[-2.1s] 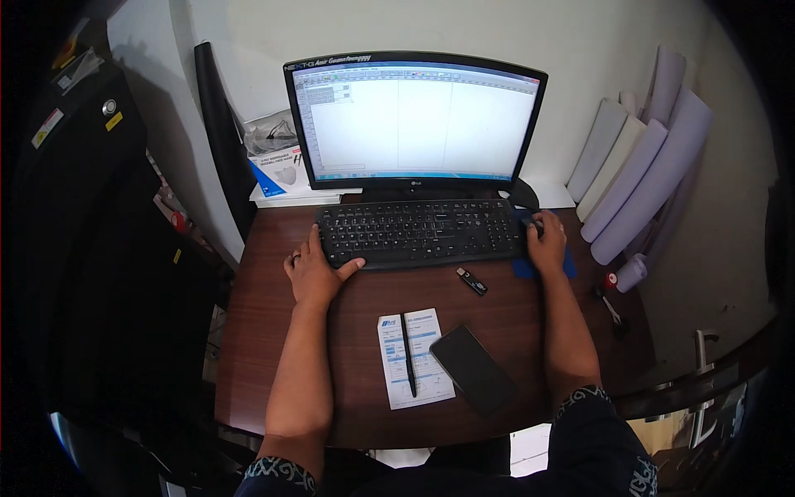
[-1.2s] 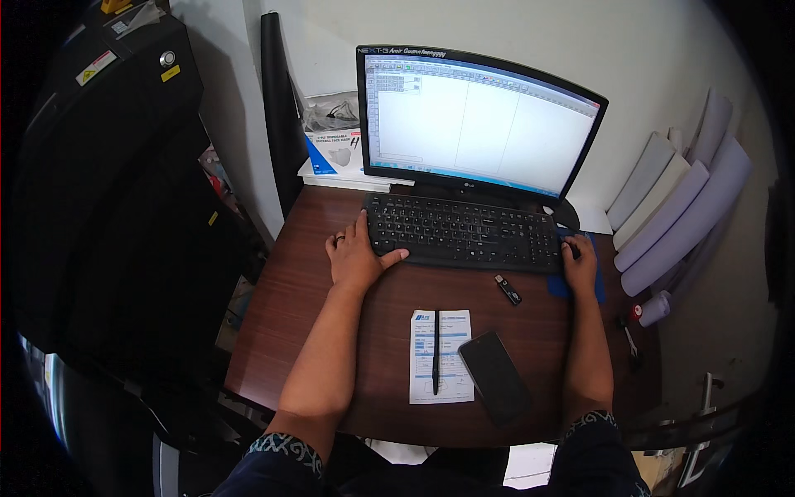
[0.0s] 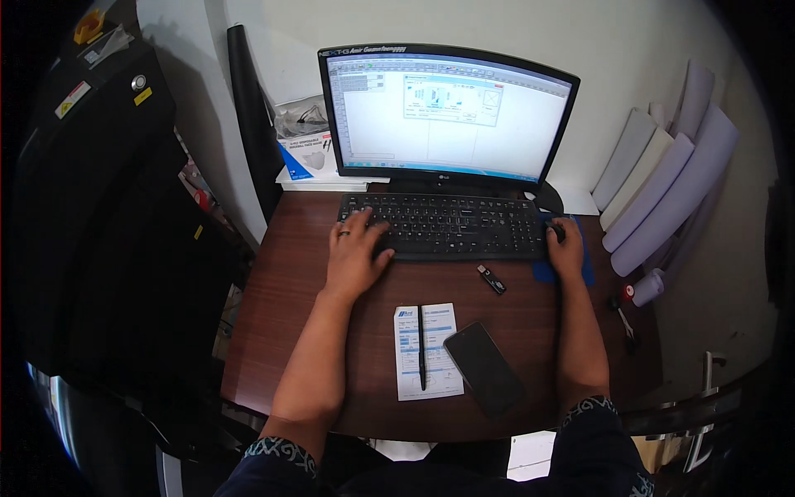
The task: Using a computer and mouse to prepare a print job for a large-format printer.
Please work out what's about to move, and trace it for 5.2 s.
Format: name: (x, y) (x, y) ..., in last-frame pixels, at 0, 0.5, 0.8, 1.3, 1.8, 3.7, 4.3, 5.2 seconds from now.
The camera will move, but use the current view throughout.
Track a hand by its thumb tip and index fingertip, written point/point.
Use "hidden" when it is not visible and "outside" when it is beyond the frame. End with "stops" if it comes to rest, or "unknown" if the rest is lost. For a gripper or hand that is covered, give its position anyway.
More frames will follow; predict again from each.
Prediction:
left hand: (393, 256)/(381, 223) (403, 250)/(387, 217) (355, 227)/(324, 212) (361, 228)/(330, 214) (362, 230)/(331, 214) stops

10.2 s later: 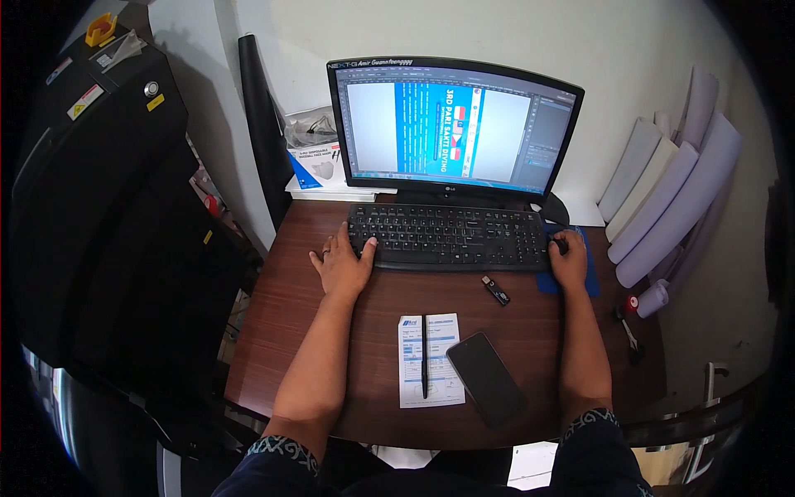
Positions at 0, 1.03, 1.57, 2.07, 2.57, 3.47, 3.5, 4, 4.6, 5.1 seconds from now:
left hand: (373, 241)/(342, 224) (373, 241)/(343, 224) (373, 242)/(343, 224) (373, 242)/(344, 223) (374, 241)/(343, 226) (374, 242)/(343, 225) (374, 242)/(343, 225) (378, 248)/(373, 228) (413, 271)/(418, 245) (415, 270)/(415, 243)

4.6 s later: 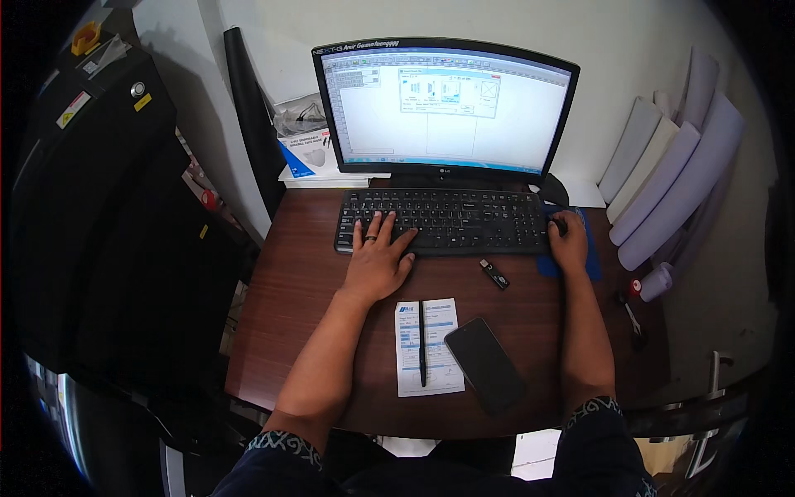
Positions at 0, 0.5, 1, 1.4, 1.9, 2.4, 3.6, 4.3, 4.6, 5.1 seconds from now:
left hand: (409, 257)/(413, 230) (411, 256)/(410, 228) (397, 239)/(385, 211) (360, 222)/(337, 208) unknown

